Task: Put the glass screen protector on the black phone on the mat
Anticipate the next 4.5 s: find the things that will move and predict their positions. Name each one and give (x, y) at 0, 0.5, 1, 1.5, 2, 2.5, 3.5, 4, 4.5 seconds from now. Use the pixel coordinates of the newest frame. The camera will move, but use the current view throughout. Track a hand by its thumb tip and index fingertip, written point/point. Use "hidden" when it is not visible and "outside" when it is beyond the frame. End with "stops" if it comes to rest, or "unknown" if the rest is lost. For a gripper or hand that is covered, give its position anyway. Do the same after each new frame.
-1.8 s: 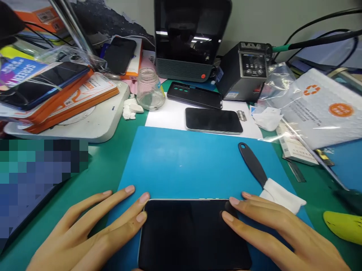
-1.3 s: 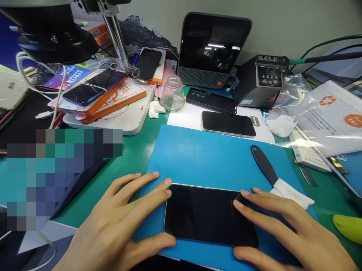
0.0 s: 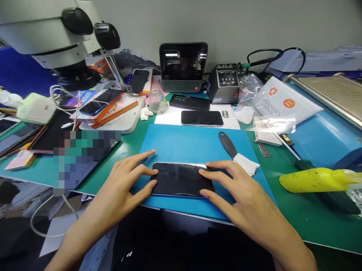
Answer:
black phone: (182, 180) (182, 180) (182, 180) (182, 180) (182, 180) (182, 180) (172, 183) (170, 185) (167, 182)
glass screen protector: (182, 179) (187, 189) (169, 185) (169, 185) (169, 185) (169, 185) (171, 187) (170, 190) (166, 187)
left hand: (152, 180)/(154, 175) (173, 172)/(178, 166) (214, 180)/(206, 154) (160, 191)/(151, 154) (159, 188)/(161, 160) (161, 189)/(160, 161) (153, 187)/(148, 158) (151, 186)/(151, 160) (147, 183)/(152, 160)
right hand: (205, 189)/(200, 174) (207, 183)/(198, 175) (225, 177)/(203, 177) (222, 180)/(202, 174) (163, 190)/(147, 179) (216, 194)/(197, 181) (218, 193)/(210, 180) (206, 188)/(200, 188) (203, 177)/(201, 187)

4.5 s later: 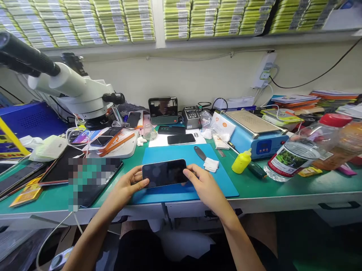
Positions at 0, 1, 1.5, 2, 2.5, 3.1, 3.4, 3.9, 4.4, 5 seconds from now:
black phone: (165, 173) (174, 173) (172, 175) (170, 172) (172, 171) (171, 177) stops
glass screen protector: (165, 173) (174, 173) (172, 175) (171, 172) (172, 170) (169, 176) stops
left hand: (152, 177)/(152, 168) (163, 174)/(167, 175) (163, 176)/(168, 173) (165, 173)/(164, 161) (168, 182)/(166, 163) (164, 190)/(163, 162) (153, 189)/(155, 163) (149, 188)/(154, 164) (152, 187)/(157, 170) (154, 186)/(159, 171)
right hand: (184, 167)/(185, 176) (198, 154)/(189, 168) (191, 157)/(187, 170) (191, 155)/(185, 169) (187, 159)/(184, 153) (179, 165)/(174, 160) (157, 182)/(150, 181) (158, 186)/(153, 181) (158, 188)/(154, 182) (166, 186)/(166, 167)

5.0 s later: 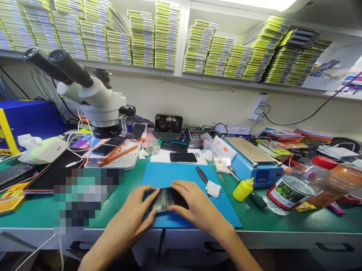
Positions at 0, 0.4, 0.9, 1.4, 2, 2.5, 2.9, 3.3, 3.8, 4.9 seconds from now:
glass screen protector: (171, 198) (173, 196) (172, 193) (173, 183) (173, 184) (173, 193) (172, 193) (172, 193) (166, 186) (170, 194)
left hand: (153, 209)/(160, 191) (154, 207)/(160, 190) (154, 197)/(159, 189) (154, 182)/(157, 188) (156, 182)/(157, 189) (153, 203)/(156, 185) (152, 210)/(153, 182) stops
right hand: (168, 210)/(169, 187) (173, 209)/(172, 187) (185, 186)/(179, 179) (193, 174)/(181, 180) (191, 174)/(180, 179) (190, 194)/(182, 183) (189, 201)/(182, 183) (194, 204)/(186, 183) unknown

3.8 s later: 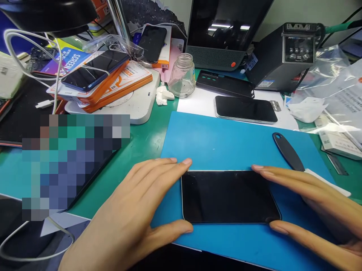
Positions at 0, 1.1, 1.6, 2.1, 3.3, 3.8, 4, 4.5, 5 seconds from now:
glass screen protector: (229, 196) (228, 197) (229, 205) (243, 214) (232, 204) (234, 204) (234, 204) (234, 201) (229, 194)
left hand: (184, 215)/(189, 164) (186, 219)/(193, 168) (182, 218)/(191, 175) unknown

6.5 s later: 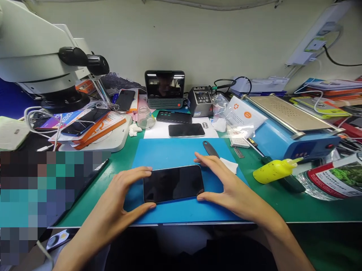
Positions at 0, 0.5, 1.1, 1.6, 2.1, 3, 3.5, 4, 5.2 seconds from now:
glass screen protector: (174, 184) (175, 182) (174, 182) (173, 183) (173, 184) (173, 181) (173, 181) (172, 180) (171, 173)
left hand: (150, 199)/(149, 173) (151, 195)/(144, 163) (149, 196)/(148, 170) (149, 196)/(146, 169) (151, 196)/(150, 170) (142, 198)/(145, 158) (142, 197)/(145, 159) (144, 194)/(147, 168) (143, 177)/(156, 169)
right hand: (196, 194)/(193, 155) (198, 192)/(194, 163) (196, 191)/(194, 163) (196, 195)/(191, 163) (195, 195)/(190, 163) (153, 198)/(145, 193) (154, 202)/(148, 193) (155, 199)/(146, 191) (186, 166)/(178, 164)

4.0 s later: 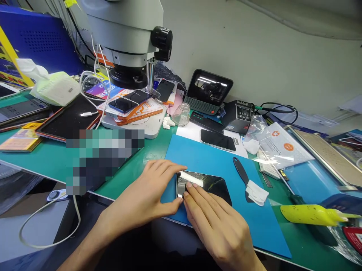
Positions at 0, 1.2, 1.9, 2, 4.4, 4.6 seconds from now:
glass screen protector: (204, 188) (202, 181) (203, 181) (203, 181) (197, 165) (197, 165)
left hand: (178, 194)/(188, 170) (183, 177)/(191, 173) (183, 178)/(191, 174) (184, 177)/(191, 175) (177, 204)/(176, 148) (178, 204)/(178, 148)
right hand: (192, 204)/(186, 193) (232, 184)/(214, 176) (241, 189)/(216, 174) (247, 185)/(217, 175) unknown

